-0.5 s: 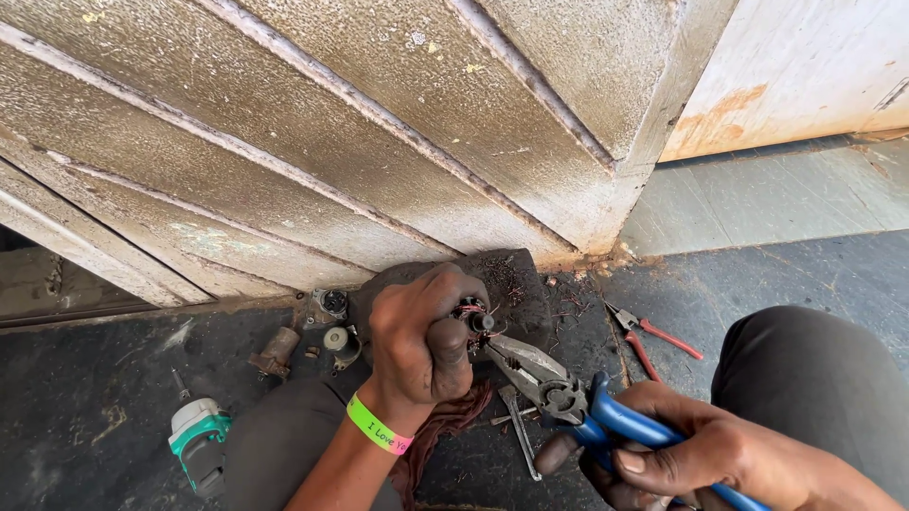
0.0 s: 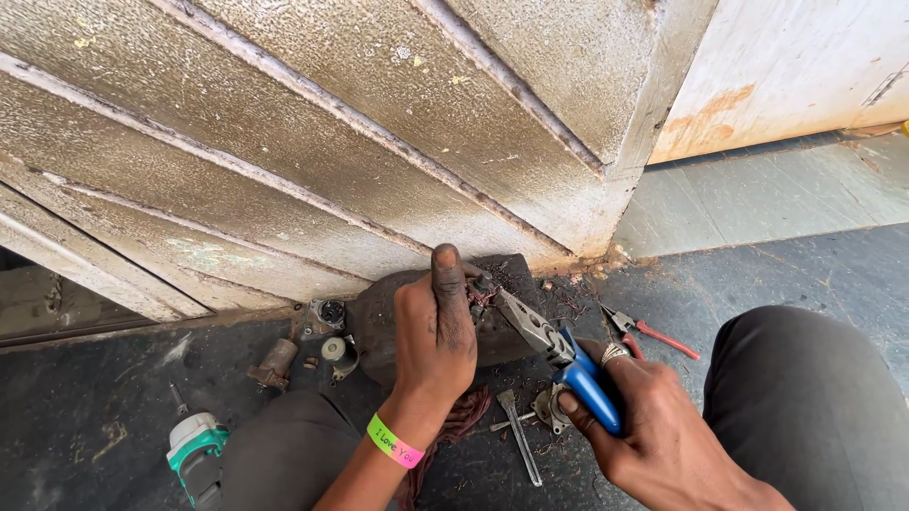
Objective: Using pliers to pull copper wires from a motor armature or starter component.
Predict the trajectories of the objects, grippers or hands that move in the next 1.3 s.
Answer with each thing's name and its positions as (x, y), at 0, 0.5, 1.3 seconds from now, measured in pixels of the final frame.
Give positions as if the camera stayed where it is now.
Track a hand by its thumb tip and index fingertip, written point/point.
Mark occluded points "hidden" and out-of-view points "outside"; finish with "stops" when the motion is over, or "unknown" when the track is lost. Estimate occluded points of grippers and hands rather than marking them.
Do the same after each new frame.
blue-handled pliers: (565, 358) (579, 360) (583, 369)
left hand: (452, 260)/(475, 300) (439, 237)/(511, 311) (526, 337)/(509, 323)
right hand: (568, 406)/(601, 416) (576, 405)/(581, 379) (592, 433)/(597, 423)

